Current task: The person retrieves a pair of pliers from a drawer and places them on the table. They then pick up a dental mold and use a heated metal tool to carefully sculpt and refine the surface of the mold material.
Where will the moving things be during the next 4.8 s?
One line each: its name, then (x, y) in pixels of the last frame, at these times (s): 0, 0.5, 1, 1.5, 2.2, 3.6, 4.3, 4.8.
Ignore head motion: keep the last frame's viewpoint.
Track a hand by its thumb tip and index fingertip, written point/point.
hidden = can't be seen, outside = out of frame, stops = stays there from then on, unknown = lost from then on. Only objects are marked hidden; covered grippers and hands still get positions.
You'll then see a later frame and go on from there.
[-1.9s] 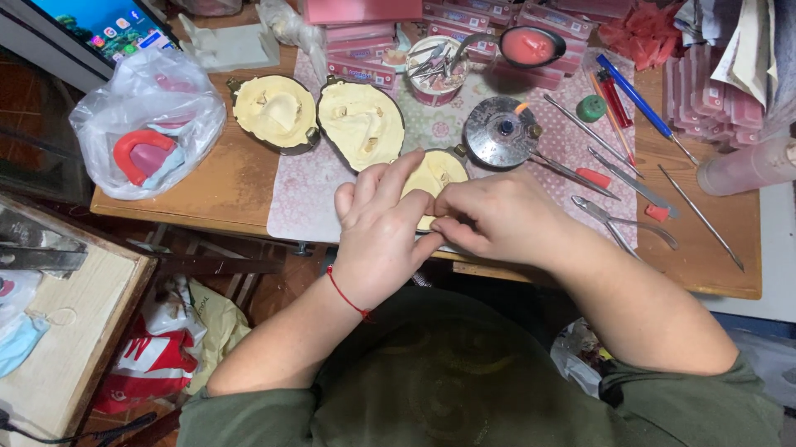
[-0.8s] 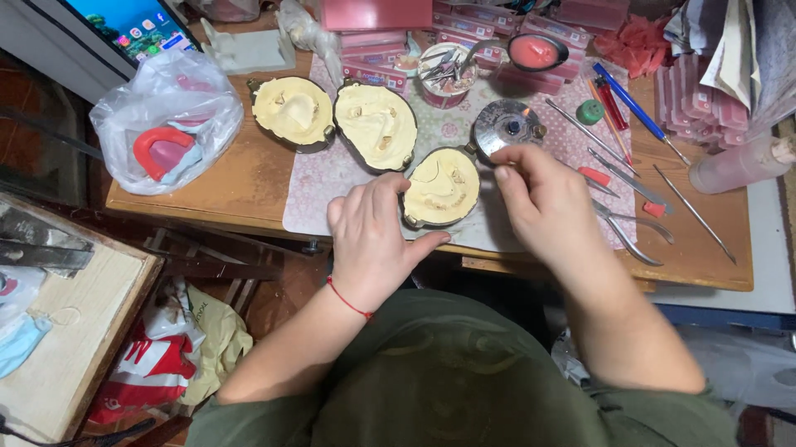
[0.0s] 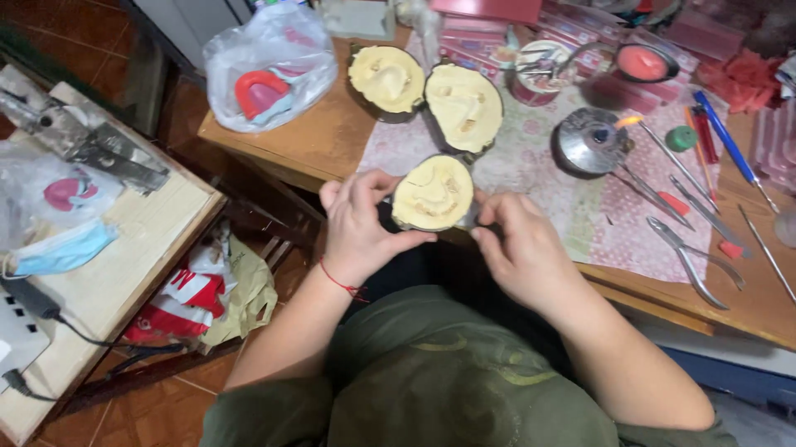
small dental flask with yellow plaster mold and wire: (433, 194) (318, 140) (319, 128) stops
large dental flask with yellow plaster mold: (463, 108) (463, 108) (463, 113) (436, 175) (408, 230) (532, 167) stops
double-ended metal sculpting tool: (767, 253) (767, 253) (767, 253) (767, 253) (767, 253) (692, 168) (672, 183) (673, 185)
left hand: (433, 240)/(387, 186) (328, 185)/(264, 145) (355, 199)/(289, 173) (420, 244)/(372, 172) (435, 280)/(373, 193) (523, 215)/(530, 105) (521, 208)/(528, 101) (517, 212)/(527, 102)
right hand: (474, 233)/(485, 221) (380, 188)/(383, 174) (472, 158)/(475, 147) (424, 218)/(419, 199) (484, 286)/(505, 217) (684, 162)/(671, 147) (674, 182)/(664, 173) (669, 184)/(666, 174)

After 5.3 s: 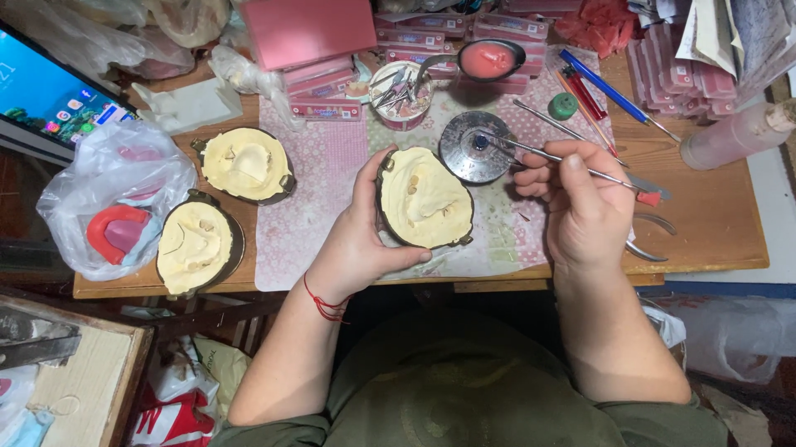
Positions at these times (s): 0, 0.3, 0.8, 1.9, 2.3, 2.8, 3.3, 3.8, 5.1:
right hand: (569, 158)/(553, 147) (587, 154)/(560, 150) (598, 155)/(560, 151) (591, 156)/(563, 150) stops

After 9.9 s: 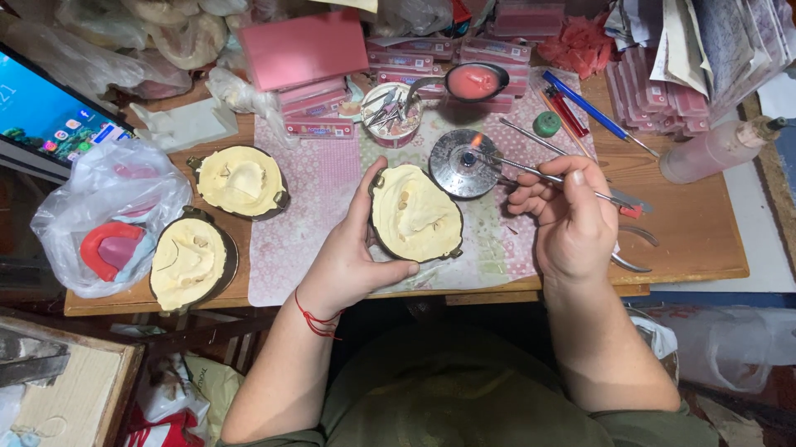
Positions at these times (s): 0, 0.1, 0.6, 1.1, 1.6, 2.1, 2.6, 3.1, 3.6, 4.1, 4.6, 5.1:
double-ended metal sculpting tool: (556, 179) (556, 179) (556, 178) (556, 179) (557, 179) (562, 183) (522, 275) (511, 271) (486, 268) (478, 245) (474, 261) (485, 229)
right hand: (577, 175)/(550, 170) (576, 175)/(550, 170) (576, 175)/(551, 170) (577, 174)/(550, 169) (578, 175)/(551, 171) (589, 176)/(552, 170) (535, 283)/(508, 271) (526, 278)/(502, 270) (469, 258)/(471, 269) (452, 229)/(461, 250) (458, 257)/(445, 253) (463, 226)/(458, 228)

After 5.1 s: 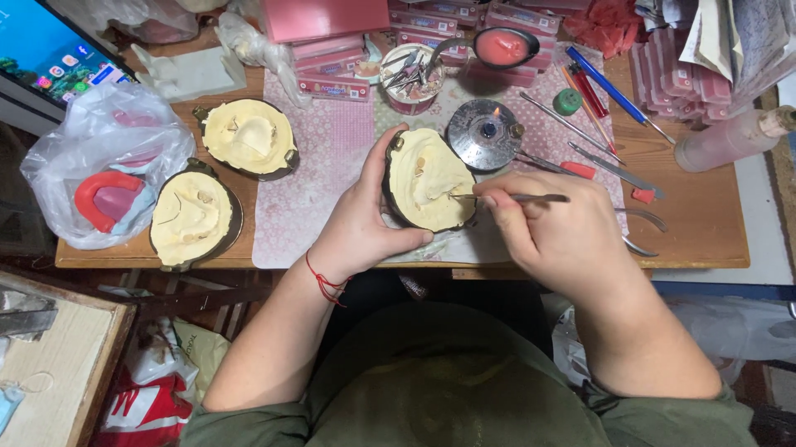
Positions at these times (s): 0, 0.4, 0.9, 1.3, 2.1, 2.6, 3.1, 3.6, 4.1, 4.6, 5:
double-ended metal sculpting tool: (510, 196) (513, 224) (532, 236) (535, 243) (514, 254) (527, 216) (532, 225) (556, 223) (519, 248) (591, 252) (539, 297)
left hand: (425, 234)/(398, 122) (422, 235)/(398, 124) (424, 236)/(402, 125) (424, 236)/(401, 124) (427, 237)/(404, 122) (426, 238)/(404, 125) (426, 239)/(408, 126) (426, 240)/(408, 127) (425, 240)/(405, 128) (429, 236)/(386, 124) (427, 235)/(369, 123)
right hand: (488, 191)/(481, 194) (512, 219)/(490, 212) (535, 236)/(507, 227) (537, 238)/(513, 233) (500, 254)/(485, 232) (508, 203)/(489, 205) (528, 223)/(495, 216) (558, 219)/(519, 220) (488, 245)/(482, 241) (583, 262)/(544, 224) (516, 291)/(511, 271)

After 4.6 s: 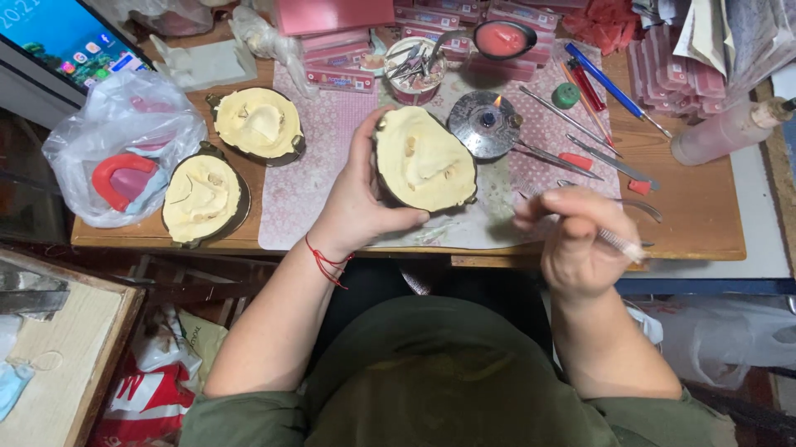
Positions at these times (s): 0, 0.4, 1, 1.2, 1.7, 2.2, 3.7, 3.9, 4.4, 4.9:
large dental flask with yellow plaster mold: (423, 159) (419, 157) (337, 144) (342, 148) (372, 168) (444, 183) (462, 181) (456, 174) (451, 174) (449, 175)
double-ended metal sculpting tool: (585, 227) (533, 270) (422, 271) (457, 255) (596, 291) (668, 265) (592, 137) (591, 139) (584, 141) (578, 138)
left hand: (430, 218)/(389, 108) (428, 217)/(373, 105) (373, 189)/(280, 129) (378, 194)/(283, 128) (390, 219)/(310, 130) (447, 242)/(418, 129) (450, 239)/(452, 123) (442, 228)/(441, 118) (438, 228)/(434, 118) (429, 225)/(430, 121)
right hand: (576, 235)/(540, 204) (511, 264)/(507, 247) (397, 301)/(397, 239) (425, 280)/(440, 215) (576, 284)/(645, 243) (664, 239)/(658, 241) (568, 111)/(551, 117) (595, 118)/(556, 120) (587, 123)/(559, 123) (596, 128)/(568, 126)

